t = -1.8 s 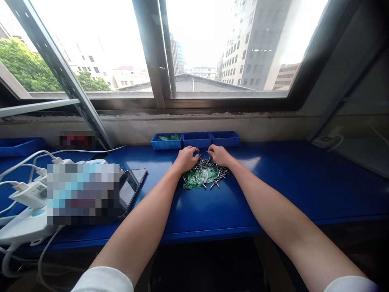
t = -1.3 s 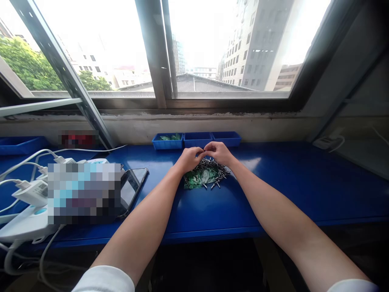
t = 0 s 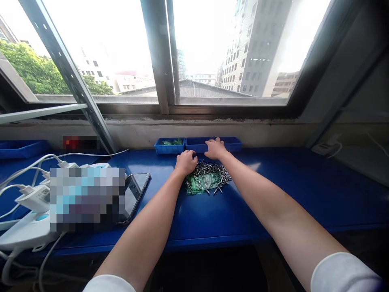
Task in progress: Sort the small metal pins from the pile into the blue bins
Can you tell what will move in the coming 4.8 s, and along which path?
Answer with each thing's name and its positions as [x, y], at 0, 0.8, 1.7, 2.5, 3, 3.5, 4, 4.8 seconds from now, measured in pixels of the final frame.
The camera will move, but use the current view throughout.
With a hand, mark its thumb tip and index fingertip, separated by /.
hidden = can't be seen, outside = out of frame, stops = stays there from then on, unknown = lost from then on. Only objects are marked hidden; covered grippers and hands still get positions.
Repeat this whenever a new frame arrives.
left hand: [196, 156]/[196, 154] [195, 159]/[199, 160] [197, 159]/[201, 160] [202, 156]/[203, 158] [188, 153]/[189, 151] [191, 156]/[194, 156] [192, 158]/[193, 156] [197, 161]/[199, 161]
right hand: [206, 152]/[205, 144] [207, 160]/[200, 159] [219, 161]/[217, 161] [204, 158]/[204, 157] [208, 148]/[207, 143] [204, 152]/[204, 144] [213, 156]/[211, 154] [211, 163]/[209, 165]

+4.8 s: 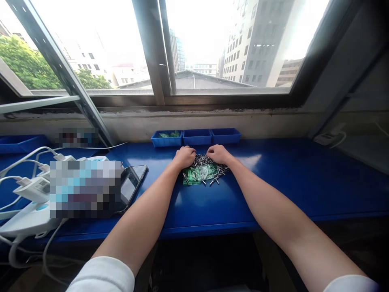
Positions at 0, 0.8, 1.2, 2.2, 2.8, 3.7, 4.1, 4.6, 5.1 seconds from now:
small metal pin: hidden [202, 148] [202, 147] [203, 134] hidden hidden hidden hidden hidden
left hand: [194, 153]/[197, 153] [196, 150]/[198, 146] [201, 151]/[203, 151] [190, 147]/[188, 142] [190, 149]/[191, 148] [195, 154]/[198, 155] [195, 154]/[198, 156] [201, 148]/[201, 152] [200, 148]/[202, 150]
right hand: [208, 155]/[207, 157] [203, 150]/[203, 151] [203, 146]/[204, 147] [205, 140]/[203, 135] [211, 141]/[209, 138] [201, 156]/[201, 158] [202, 155]/[202, 158] [201, 149]/[202, 152] [201, 149]/[202, 148]

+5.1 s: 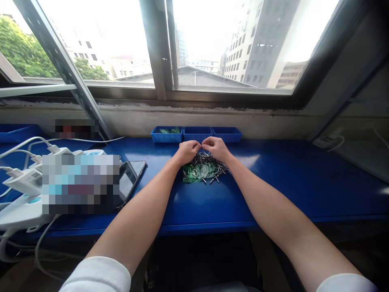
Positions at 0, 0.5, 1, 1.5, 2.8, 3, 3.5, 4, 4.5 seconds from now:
small metal pin: hidden hidden hidden hidden hidden [205, 154] [202, 146] stops
left hand: [200, 146]/[202, 148] [196, 143]/[196, 144] [190, 148]/[191, 149] [190, 148]/[191, 149] [195, 150]/[195, 150] [196, 149]/[196, 150] [202, 147]/[204, 149] [201, 145]/[201, 150] [200, 144]/[201, 148]
right hand: [202, 146]/[203, 145] [205, 145]/[202, 144] [202, 137]/[202, 131] [202, 138]/[201, 132] [208, 159]/[209, 161] [207, 156]/[208, 159] [203, 147]/[204, 146] [201, 147]/[204, 145] [203, 145]/[203, 143]

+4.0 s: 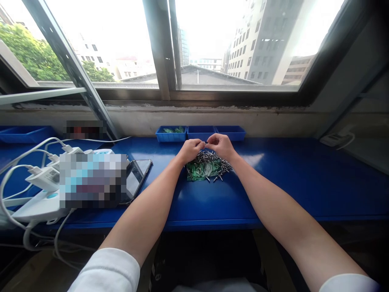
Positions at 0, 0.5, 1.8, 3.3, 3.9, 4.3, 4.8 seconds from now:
left hand: [204, 143]/[205, 148] [203, 142]/[204, 146] [192, 148]/[190, 149] [194, 151]/[200, 152] [197, 146]/[201, 148] [202, 145]/[201, 149] [202, 145]/[202, 148]
right hand: [205, 145]/[208, 143] [207, 143]/[207, 142] [209, 136]/[207, 130] [202, 150]/[200, 149] [206, 146]/[206, 148] [208, 143]/[208, 144] [208, 144]/[208, 144]

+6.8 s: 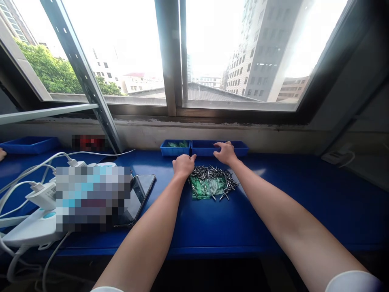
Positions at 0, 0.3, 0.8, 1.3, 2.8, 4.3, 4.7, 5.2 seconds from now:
left hand: [196, 154]/[193, 166] [197, 157]/[193, 166] [197, 157]/[195, 163] [201, 162]/[200, 163] [209, 161]/[210, 165] [198, 158]/[195, 158] [198, 159]/[198, 160] [203, 162]/[204, 162]
right hand: [215, 152]/[213, 145] [213, 153]/[211, 147] [228, 149]/[231, 139] [220, 165]/[220, 165] [215, 158]/[214, 162] [227, 152]/[227, 145] [225, 152]/[225, 144] [213, 163]/[216, 165]

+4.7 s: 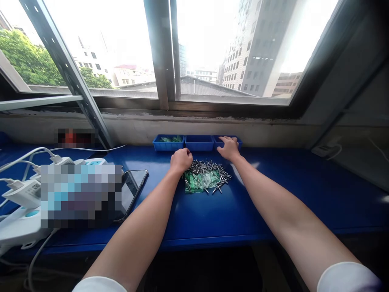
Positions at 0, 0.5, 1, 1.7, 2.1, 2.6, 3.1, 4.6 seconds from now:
small metal pin: hidden hidden hidden [205, 152] [205, 150] [204, 152] [212, 145] hidden
left hand: [191, 154]/[191, 155] [196, 157]/[197, 157] [196, 159]/[198, 158] [203, 155]/[206, 151] [203, 158]/[206, 150] [200, 152]/[202, 154] [195, 149]/[196, 150] [195, 156]/[195, 156]
right hand: [219, 147]/[219, 139] [206, 158]/[209, 160] [208, 161]/[210, 161] [204, 156]/[203, 156] [205, 150]/[208, 152] [205, 152]/[207, 153] [215, 151]/[213, 147] [212, 164]/[215, 165]

